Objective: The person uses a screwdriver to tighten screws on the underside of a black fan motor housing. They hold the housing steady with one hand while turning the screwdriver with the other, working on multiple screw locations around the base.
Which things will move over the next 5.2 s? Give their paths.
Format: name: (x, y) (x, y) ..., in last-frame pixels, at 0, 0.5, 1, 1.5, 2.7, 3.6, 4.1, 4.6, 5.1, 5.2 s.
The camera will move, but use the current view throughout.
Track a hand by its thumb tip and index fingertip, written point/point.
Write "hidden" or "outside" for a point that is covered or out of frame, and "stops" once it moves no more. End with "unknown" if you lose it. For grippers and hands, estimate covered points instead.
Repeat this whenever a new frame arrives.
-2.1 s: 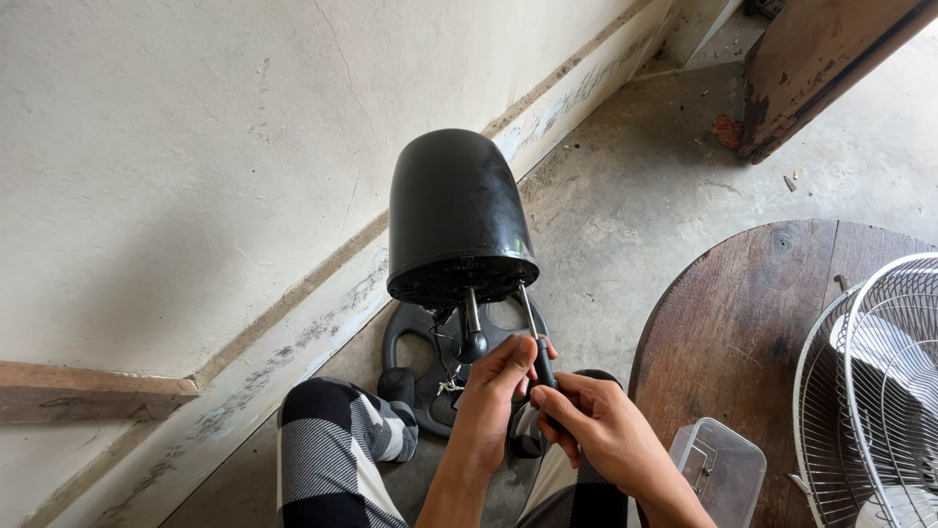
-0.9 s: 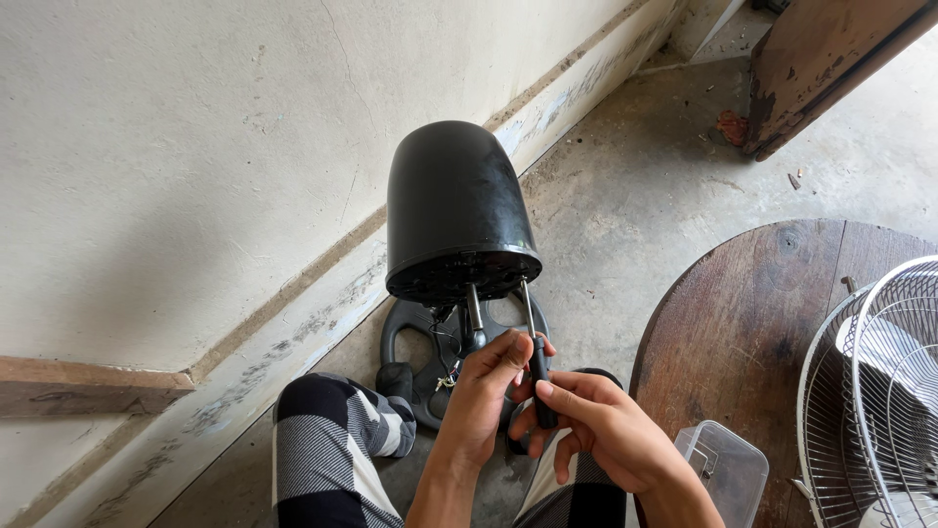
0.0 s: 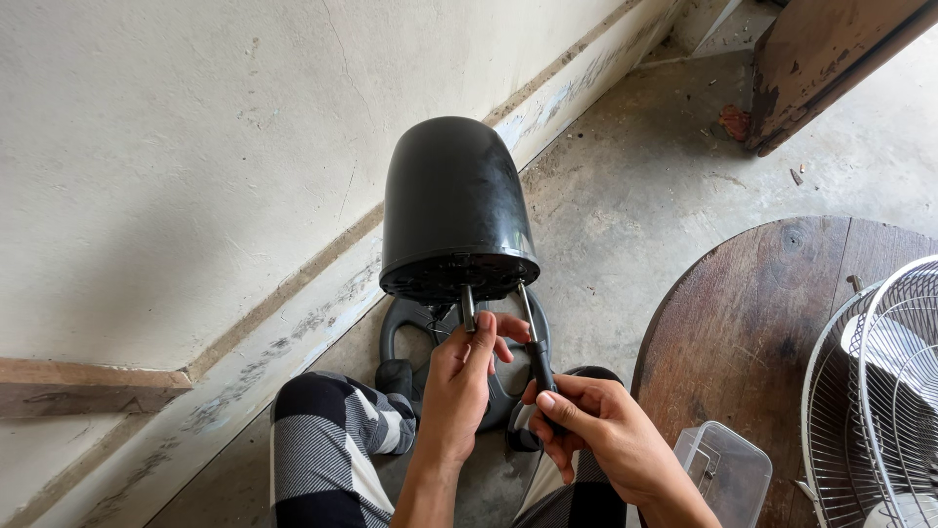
left hand: (487, 315)/(525, 335) (491, 318)/(531, 346) (506, 329)/(538, 343) (510, 335)/(538, 343) (542, 349)/(506, 344) (536, 346)/(503, 344) (537, 341)/(514, 339) (511, 301)/(539, 327) (494, 299)/(544, 326) (494, 301)/(544, 327)
right hand: (544, 393)/(525, 403) (540, 392)/(523, 406) (541, 393)/(525, 409) (542, 392)/(529, 414) (539, 394)/(535, 423) (532, 395)/(516, 403) (548, 392)/(535, 400) (547, 397)/(549, 392) (543, 396)/(553, 378) (543, 400)/(551, 377)

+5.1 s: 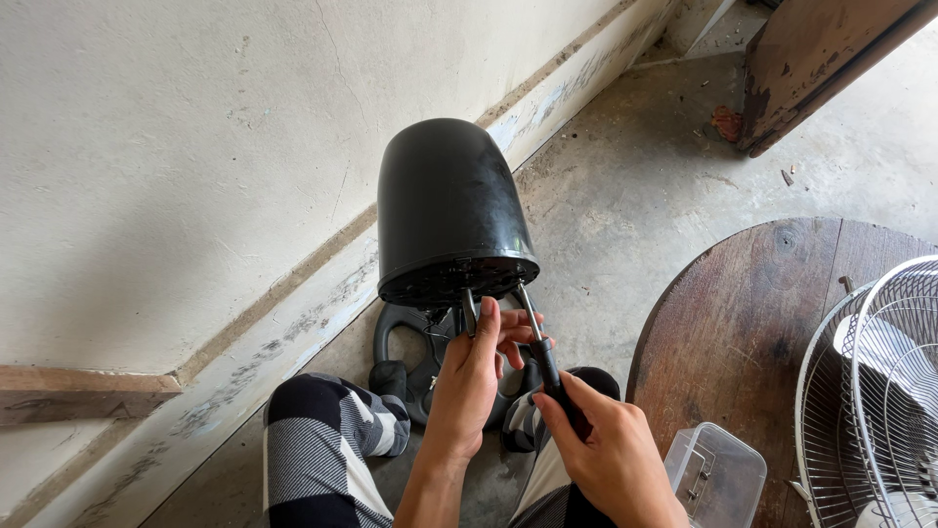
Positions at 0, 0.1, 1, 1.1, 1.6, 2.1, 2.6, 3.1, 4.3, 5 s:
left hand: (488, 300)/(538, 326) (488, 301)/(539, 327) (542, 347)/(541, 341) (548, 358)/(546, 348) (541, 347)/(549, 343) (548, 336)/(558, 336) (546, 335)/(560, 331) (545, 337)/(560, 334) (534, 339)/(550, 349) (532, 344)/(551, 349)
right hand: (536, 397)/(547, 379) (537, 401)/(545, 378) (537, 410)/(554, 376) (538, 406)/(553, 378) (536, 407)/(551, 369) (560, 367)/(535, 394) (552, 373)/(535, 380) (548, 377)/(546, 368) (545, 404)/(523, 402) (543, 405)/(525, 412)

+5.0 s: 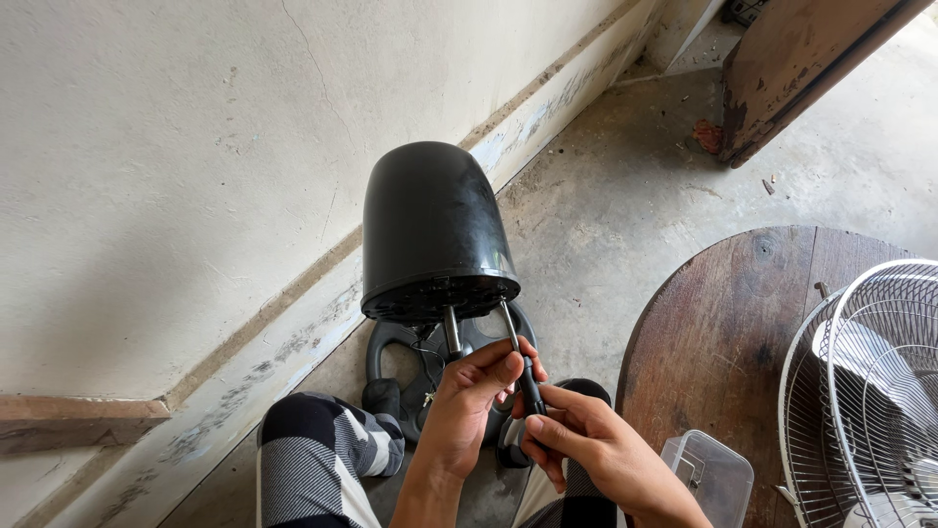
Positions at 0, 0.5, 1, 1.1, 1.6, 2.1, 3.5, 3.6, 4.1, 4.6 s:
left hand: (517, 354)/(536, 358) (515, 356)/(535, 358) (510, 354)/(532, 356) (510, 355)/(532, 357) (508, 355)/(530, 354) (505, 351)/(529, 357) (491, 304)/(504, 302) (492, 303)/(503, 301) (487, 305)/(499, 304) (492, 311)/(504, 307)
right hand: (529, 413)/(513, 421) (528, 417)/(515, 422) (524, 417)/(519, 432) (523, 417)/(519, 433) (521, 420)/(526, 436) (519, 420)/(530, 438) (525, 417)/(522, 396) (522, 416)/(523, 400) (521, 415)/(526, 394) (529, 417)/(535, 384)

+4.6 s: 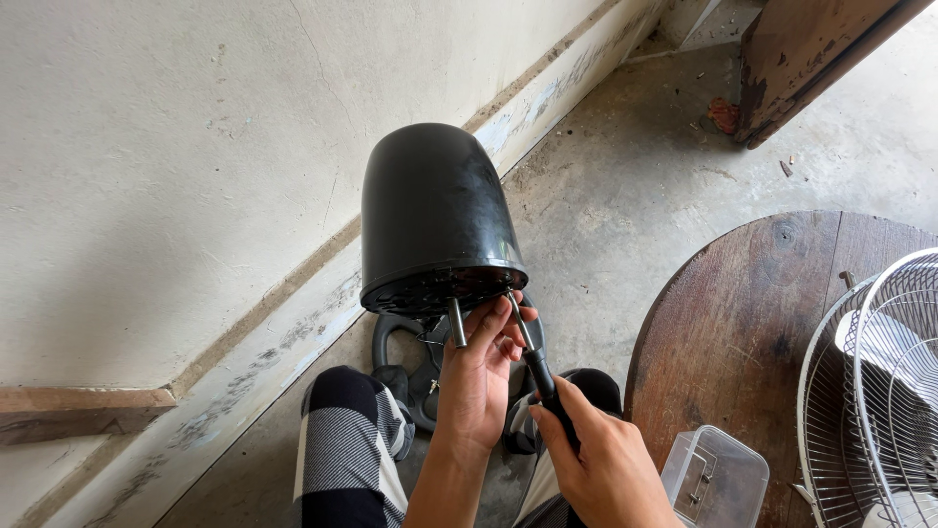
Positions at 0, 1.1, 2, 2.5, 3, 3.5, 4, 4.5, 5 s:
black-handled screwdriver: (539, 368) (550, 359) (548, 359) (529, 376) (508, 385) (525, 373) (526, 370) stops
left hand: (500, 306)/(513, 303) (547, 352)/(549, 335) (511, 333)/(542, 325) (458, 327)/(521, 323) (465, 311)/(498, 321) (497, 299)/(511, 297) (495, 300)/(512, 298) (498, 301)/(514, 297) (522, 349)/(530, 345)
right hand: (538, 416)/(545, 381) (560, 386)/(541, 388) (549, 392)/(553, 405) (530, 409)/(523, 431) (509, 438)/(489, 423) (531, 422)/(516, 428) (530, 420)/(524, 440) (534, 426)/(527, 434) (530, 422)/(526, 412)

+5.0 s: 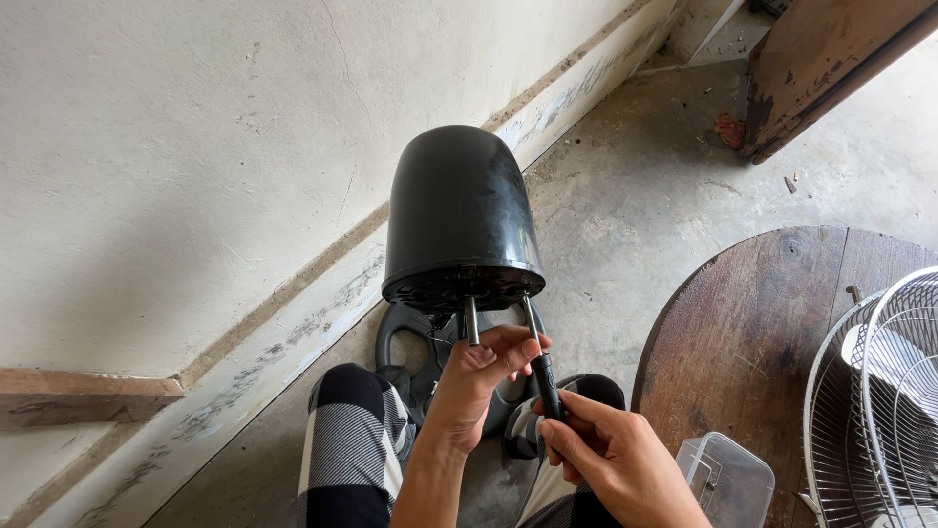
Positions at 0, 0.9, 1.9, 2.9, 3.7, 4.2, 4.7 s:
left hand: (535, 349)/(542, 346) (536, 363)/(550, 354) (531, 366)/(550, 357) (483, 334)/(500, 341) (498, 298)/(544, 262) (509, 280)/(538, 258) (517, 280)/(540, 256)
right hand: (541, 421)/(535, 412) (539, 426)/(554, 422) (541, 425)/(556, 385) (575, 365)/(539, 383) (569, 360)/(535, 378) (557, 362)/(535, 377) (553, 369)/(533, 381)

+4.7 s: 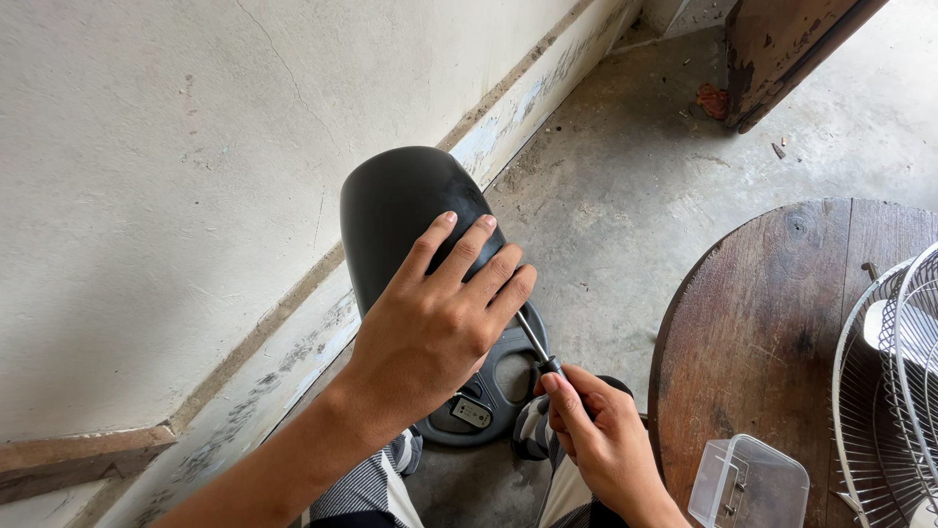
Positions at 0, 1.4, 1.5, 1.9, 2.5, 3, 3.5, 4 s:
left hand: (503, 300)/(525, 272) (509, 302)/(525, 273) (507, 301)/(526, 272) (507, 303)/(526, 272) (497, 302)/(522, 274) (508, 303)/(524, 275) (509, 305)/(526, 276) (531, 319)/(530, 243)
right hand: (554, 382)/(535, 396) (542, 386)/(547, 377) (543, 386)/(546, 379) (540, 384)/(548, 374) (546, 368)/(528, 374) (554, 365)/(540, 397) (544, 370)/(543, 403) (545, 365)/(540, 399)

